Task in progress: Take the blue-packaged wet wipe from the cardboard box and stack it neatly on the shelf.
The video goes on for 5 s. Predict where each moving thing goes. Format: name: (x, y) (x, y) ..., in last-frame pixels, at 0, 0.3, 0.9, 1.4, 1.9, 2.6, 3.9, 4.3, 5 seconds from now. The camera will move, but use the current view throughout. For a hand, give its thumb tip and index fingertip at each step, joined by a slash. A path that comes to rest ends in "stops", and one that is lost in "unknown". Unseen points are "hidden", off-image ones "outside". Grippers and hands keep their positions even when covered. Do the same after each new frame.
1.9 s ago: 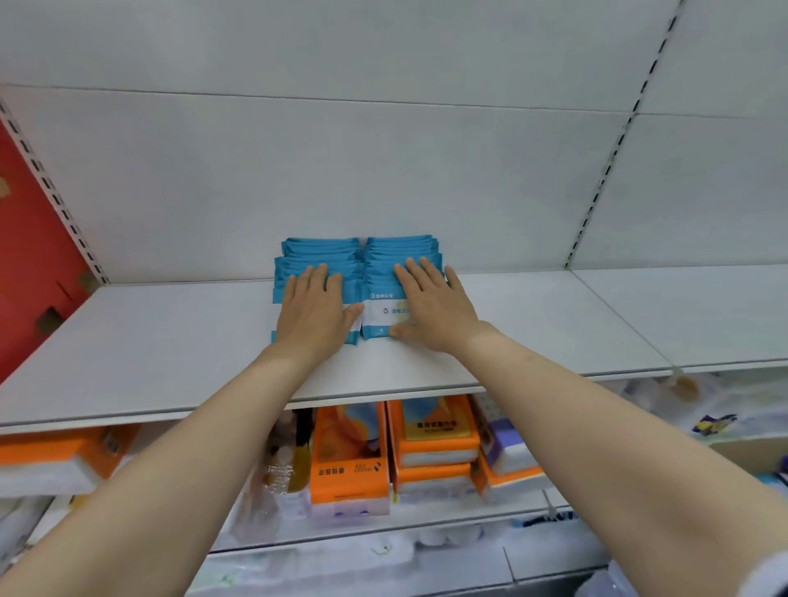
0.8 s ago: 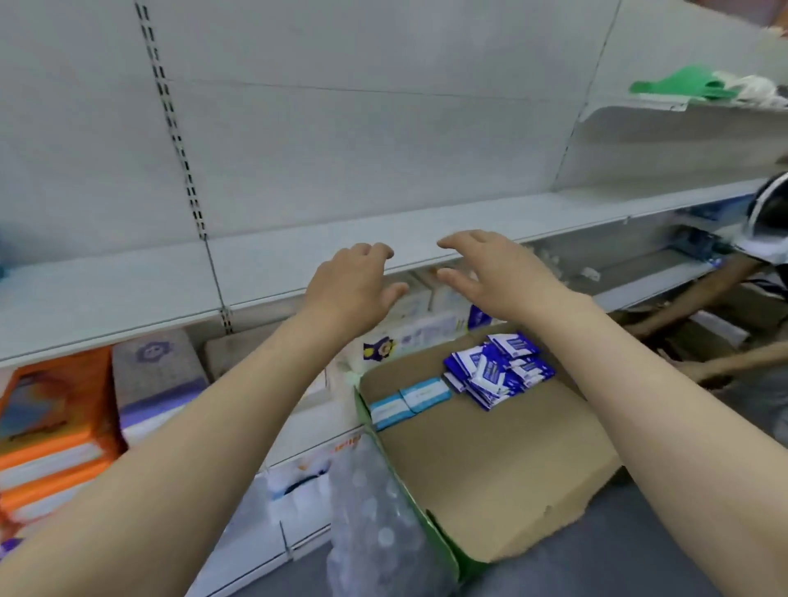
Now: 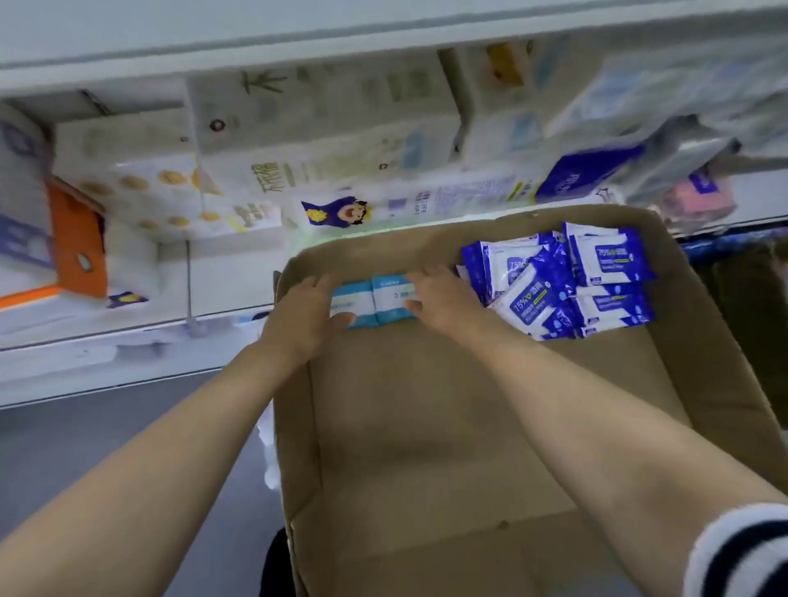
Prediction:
light blue wet wipe pack: (352, 304) (352, 304) (370, 328) (178, 365) outside outside outside outside outside
light blue wet wipe pack: (396, 297) (406, 303) (435, 305) (189, 337) hidden hidden outside outside outside
left hand: (352, 316)/(339, 286) (355, 316)/(338, 288) (369, 338)/(353, 318) (139, 401)/(117, 391) outside outside outside outside outside
right hand: (407, 301)/(411, 275) (415, 312)/(423, 282) (434, 310)/(446, 292) (186, 340)/(206, 302) unknown

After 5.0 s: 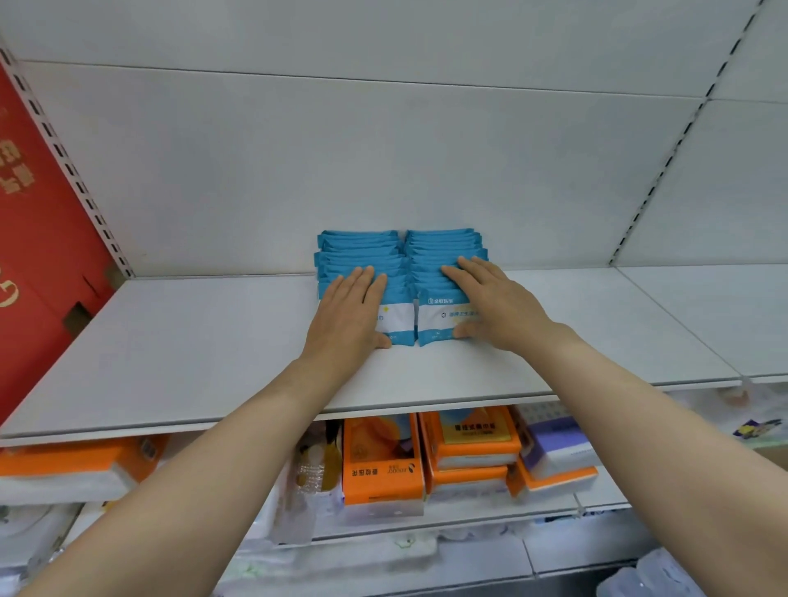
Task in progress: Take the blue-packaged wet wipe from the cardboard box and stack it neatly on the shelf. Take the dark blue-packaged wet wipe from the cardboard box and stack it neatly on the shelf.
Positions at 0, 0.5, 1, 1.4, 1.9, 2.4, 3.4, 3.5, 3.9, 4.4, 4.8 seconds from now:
left hand: (391, 333)/(379, 265) (419, 336)/(398, 259) outside outside outside outside outside outside outside outside outside
right hand: (451, 329)/(448, 260) (467, 321)/(477, 257) outside outside outside outside outside outside outside outside outside

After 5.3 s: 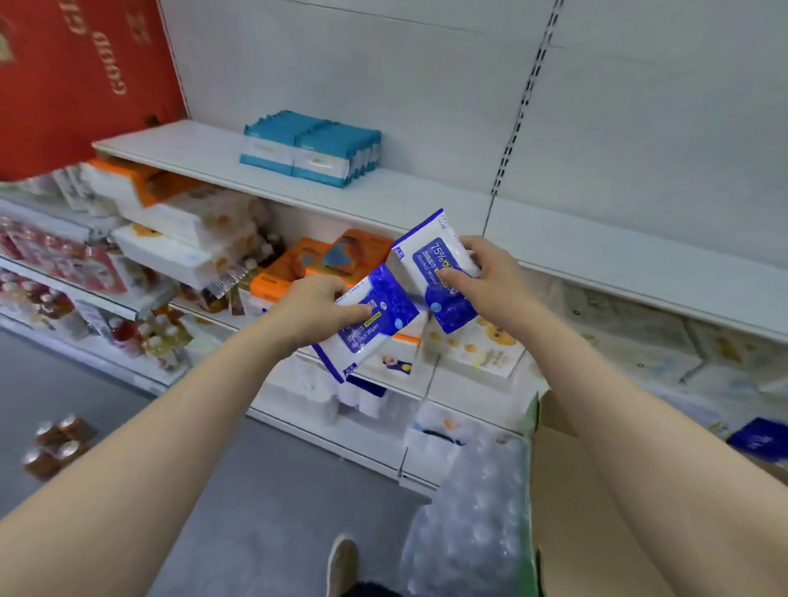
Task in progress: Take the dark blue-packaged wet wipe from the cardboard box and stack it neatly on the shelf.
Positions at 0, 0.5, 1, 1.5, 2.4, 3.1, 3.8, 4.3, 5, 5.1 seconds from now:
dark blue alcohol wipe pack: (366, 322) (382, 175) (417, 164) (420, 162) (410, 143) hidden hidden hidden hidden hidden
dark blue alcohol wipe pack: (438, 270) (436, 146) (467, 148) (464, 142) (410, 164) (416, 163) (421, 157) stops
left hand: (372, 311)/(355, 312) (382, 174)/(376, 164) (413, 157)/(416, 151) (419, 152)/(421, 139) (371, 133)/(365, 132) (370, 139)/(365, 133) (406, 138)/(400, 129) (623, 291)/(619, 240) outside/(779, 443) (778, 485)/(767, 451)
right hand: (442, 270)/(446, 246) (441, 145)/(447, 137) (468, 146)/(477, 138) (465, 141)/(475, 133) (413, 164)/(417, 150) (421, 176)/(422, 154) (454, 146)/(470, 138) (707, 304)/(727, 273) outside outside

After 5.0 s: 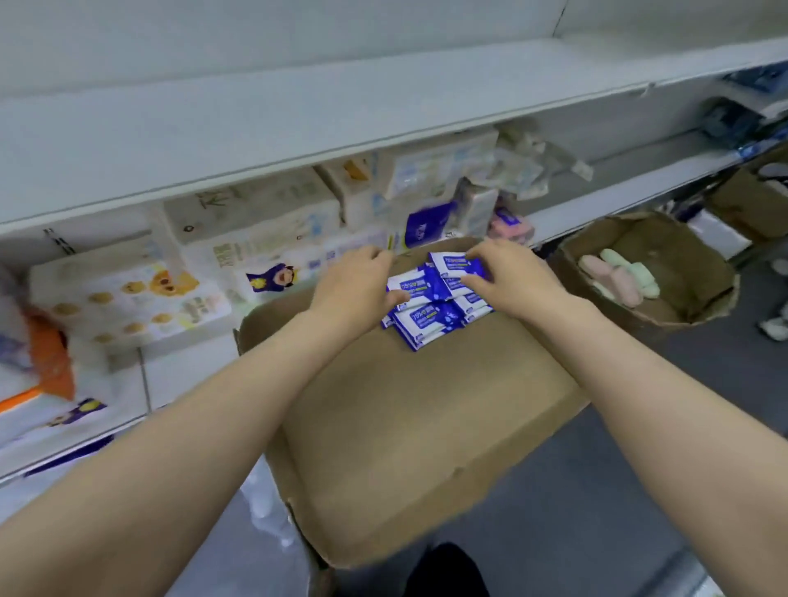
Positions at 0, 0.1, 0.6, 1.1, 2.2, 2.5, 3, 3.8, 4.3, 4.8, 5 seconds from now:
dark blue alcohol wipe pack: (411, 284) (411, 284) (411, 284) (415, 287) outside outside outside outside hidden hidden hidden
dark blue alcohol wipe pack: (457, 265) (457, 265) (454, 261) (467, 255) outside outside outside outside outside outside outside
left hand: (406, 291)/(392, 258) (413, 289)/(400, 261) (421, 287)/(404, 276) (418, 298)/(399, 273) outside outside outside outside outside outside outside
right hand: (464, 276)/(469, 257) (472, 279)/(473, 262) (460, 266)/(452, 250) (464, 257)/(467, 250) outside outside outside outside outside outside outside

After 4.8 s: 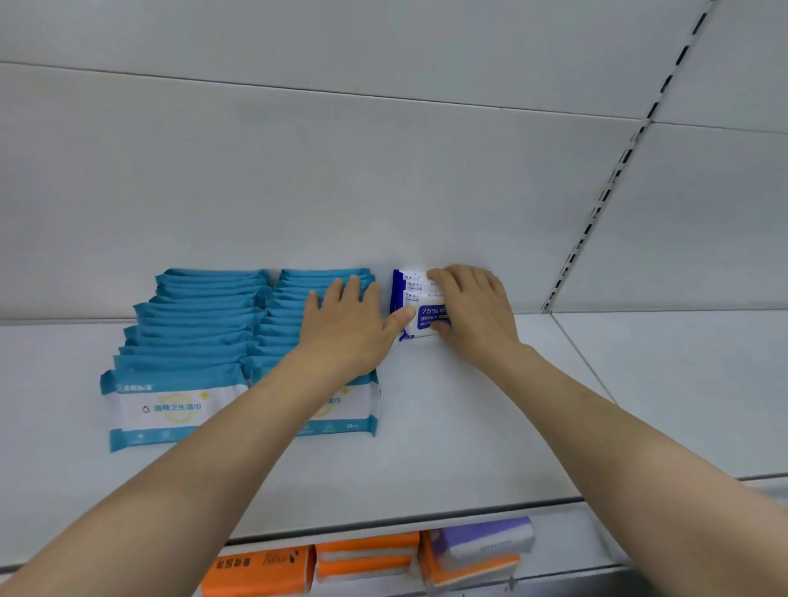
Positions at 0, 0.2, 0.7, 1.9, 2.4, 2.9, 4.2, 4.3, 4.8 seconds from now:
dark blue alcohol wipe pack: outside outside outside outside outside outside outside outside (509, 366)
dark blue alcohol wipe pack: hidden hidden hidden outside outside outside outside outside (650, 340)
left hand: (408, 309)/(372, 279) (411, 311)/(373, 283) (666, 405)/(588, 368) outside outside outside outside outside (510, 367)/(494, 343)
right hand: (440, 326)/(439, 280) (437, 326)/(441, 275) (734, 392)/(717, 340) outside outside outside outside outside (635, 321)/(641, 301)

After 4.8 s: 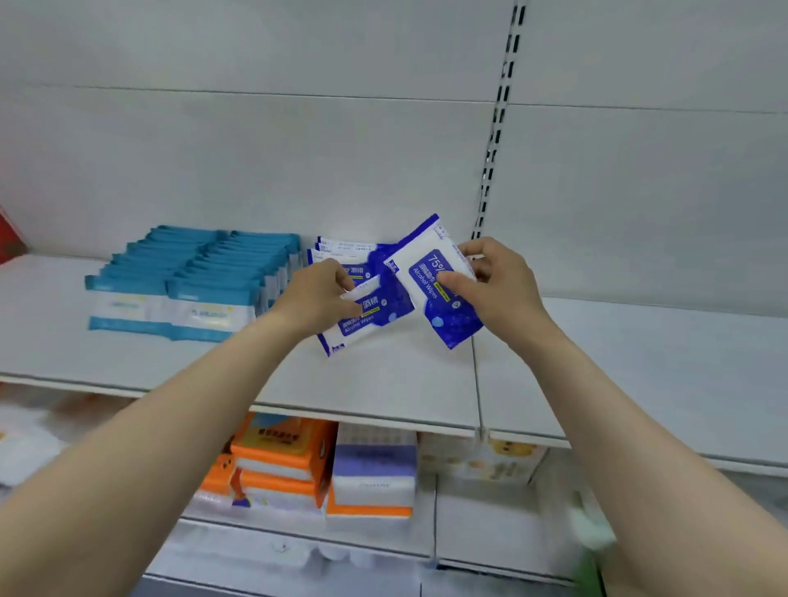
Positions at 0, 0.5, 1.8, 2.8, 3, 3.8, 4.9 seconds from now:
dark blue alcohol wipe pack: (367, 311) (356, 277) hidden hidden hidden hidden hidden
dark blue alcohol wipe pack: (436, 281) (429, 245) (338, 280) (338, 310) (338, 310) hidden hidden
left hand: (360, 310)/(350, 289) (350, 268)/(350, 251) (305, 263)/(304, 250) (551, 485)/(535, 389) outside outside outside
right hand: (442, 269)/(455, 254) (438, 238)/(456, 225) (339, 290)/(353, 241) (681, 496)/(712, 418) outside outside outside

